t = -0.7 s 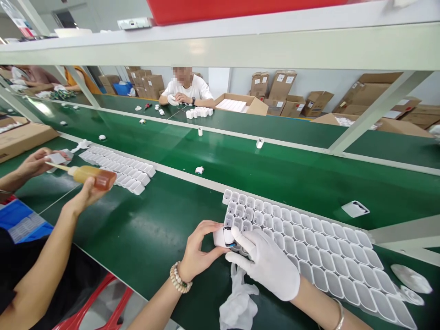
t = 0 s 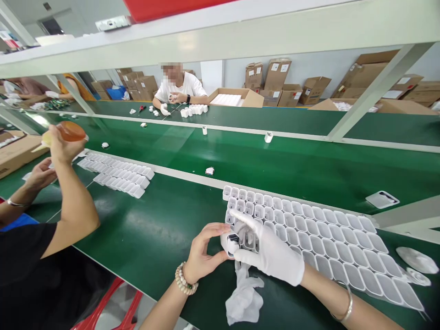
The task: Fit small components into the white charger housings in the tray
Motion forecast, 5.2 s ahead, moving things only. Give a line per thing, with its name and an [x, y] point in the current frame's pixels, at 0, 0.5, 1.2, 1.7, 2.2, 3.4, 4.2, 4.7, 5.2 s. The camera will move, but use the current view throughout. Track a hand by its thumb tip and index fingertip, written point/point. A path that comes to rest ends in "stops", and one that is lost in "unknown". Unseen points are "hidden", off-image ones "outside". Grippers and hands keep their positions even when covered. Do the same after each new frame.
white charger housing: [227, 242] [229, 246] [232, 246] [230, 243] [244, 227] hidden [368, 191] stops
white charger housing: [227, 192] [227, 192] [227, 192] [227, 192] [227, 192] [227, 192] [277, 223] [281, 226] [284, 230]
white and black circuit module: [210, 171] [210, 171] [210, 171] [210, 171] [210, 171] [279, 184] [285, 228] [286, 233] [286, 234]
left hand: [233, 260]/[225, 234] [238, 267]/[228, 239] [238, 267]/[229, 240] [231, 260]/[220, 228] [234, 248]/[226, 220] [226, 201]/[225, 191] [262, 233]/[278, 216] [262, 235]/[277, 220] [264, 237]/[279, 222]
right hand: [231, 252]/[228, 215] [231, 256]/[225, 222] [229, 249]/[231, 232] [229, 260]/[229, 225] [249, 224]/[243, 221] [276, 183]/[278, 181] [290, 241]/[284, 218] [293, 244]/[278, 222] [294, 249]/[283, 223]

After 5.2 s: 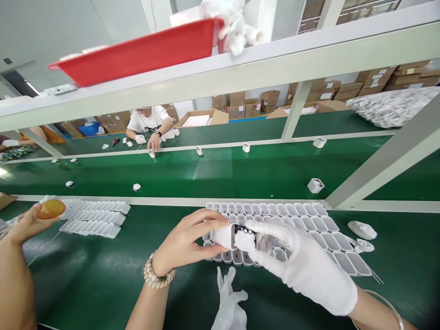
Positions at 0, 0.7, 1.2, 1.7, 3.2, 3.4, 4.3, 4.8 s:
white charger housing: [223, 237] [226, 242] [232, 242] [237, 224] [244, 198] stops
white charger housing: hidden hidden hidden hidden [179, 199] [191, 207] [209, 228] [210, 228]
white and black circuit module: [137, 187] [137, 187] [137, 187] [137, 187] hidden [187, 202] [205, 236] [207, 233]
left hand: [225, 246]/[233, 229] [231, 255]/[237, 233] [237, 256]/[240, 230] [250, 237]/[245, 212] [183, 209]/[179, 192] [191, 219]/[194, 202] [210, 235]/[220, 217] [211, 234]/[219, 217]
right hand: [250, 251]/[239, 229] [245, 250]/[240, 232] [239, 259]/[237, 248] [244, 223]/[246, 223] [182, 185]/[184, 183] [204, 205]/[207, 193] [229, 241]/[227, 219] [229, 240]/[228, 219]

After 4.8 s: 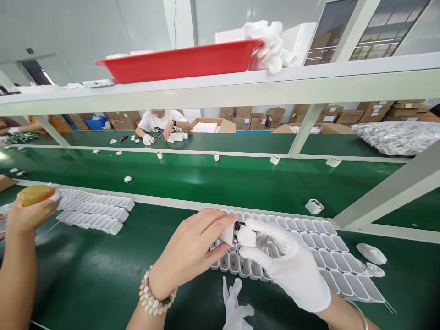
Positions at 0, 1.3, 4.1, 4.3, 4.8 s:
white charger housing: [228, 233] [234, 231] [284, 200] stops
white charger housing: hidden hidden [206, 216] [206, 207] [227, 224]
white and black circuit module: [128, 179] [128, 179] [192, 182] [215, 180] [243, 225]
left hand: [227, 239]/[237, 223] [244, 246]/[245, 224] [209, 228]/[207, 218] [208, 218]/[208, 207] [221, 233]/[234, 218]
right hand: [243, 248]/[242, 226] [239, 250]/[234, 240] [190, 185]/[191, 181] [213, 184]/[213, 177] [246, 233]/[236, 219]

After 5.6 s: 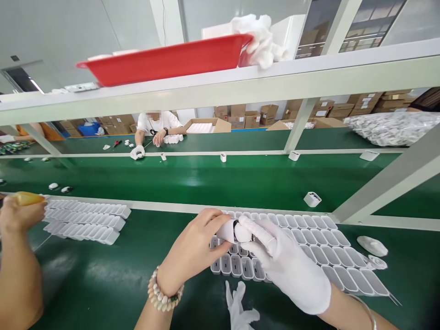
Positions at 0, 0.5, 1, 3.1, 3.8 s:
white charger housing: [227, 230] [228, 230] [229, 233] hidden [293, 208]
white cloth glove: [240, 311] [240, 311] [240, 311] [240, 311] outside
left hand: [225, 243]/[235, 224] [224, 241]/[234, 223] [227, 244]/[237, 226] outside [230, 316]/outside
right hand: [245, 240]/[235, 224] [246, 241]/[235, 234] [245, 242]/[234, 225] [258, 200]/[262, 193] outside

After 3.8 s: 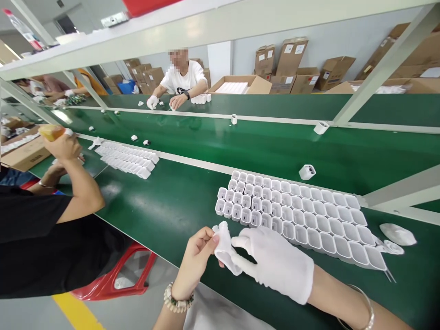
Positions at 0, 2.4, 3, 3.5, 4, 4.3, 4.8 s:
white charger housing: [220, 207] [220, 207] [217, 211] [198, 222] [203, 228] [196, 227] [221, 230]
white and black circuit module: [146, 142] [146, 142] [146, 142] [146, 142] [182, 155] [189, 155] [175, 218]
right hand: [230, 252]/[241, 267] [209, 257]/[204, 262] [214, 255]/[206, 257] [222, 232]/[215, 228] [192, 157]/[197, 155] [195, 156]/[199, 154] [244, 239]/[236, 214]

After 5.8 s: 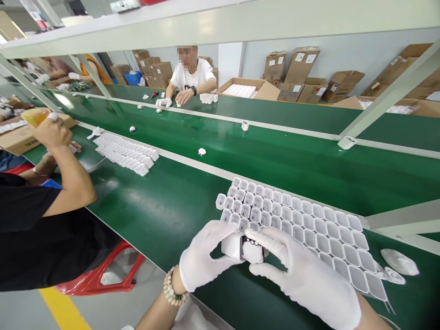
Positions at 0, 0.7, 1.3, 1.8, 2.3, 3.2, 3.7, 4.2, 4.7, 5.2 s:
white charger housing: [232, 246] [233, 242] [259, 188] hidden hidden [280, 182] stops
white and black circuit module: [252, 250] [246, 242] [262, 184] hidden hidden hidden hidden hidden hidden hidden
white charger housing: [221, 201] [221, 201] [221, 201] [224, 202] [215, 201] [221, 246] [222, 247] stops
white and black circuit module: [202, 151] [202, 151] [202, 151] [202, 151] [227, 165] [228, 242] [228, 243] [229, 243] [229, 244] [230, 247]
left hand: [240, 258]/[240, 230] [242, 255]/[235, 226] [221, 221]/[223, 201] [224, 212]/[226, 192] [219, 208]/[218, 198] [231, 258]/[225, 233] [232, 260]/[225, 234] [231, 259]/[226, 234] [232, 259]/[226, 235] [232, 261]/[229, 238]
right hand: [250, 266]/[240, 239] [234, 267]/[242, 259] [258, 185]/[259, 180] [247, 165]/[247, 159] [238, 166]/[238, 163] [242, 263]/[236, 242] [243, 265]/[239, 243] [244, 264]/[238, 243] [243, 266]/[237, 244] [240, 266]/[234, 245]

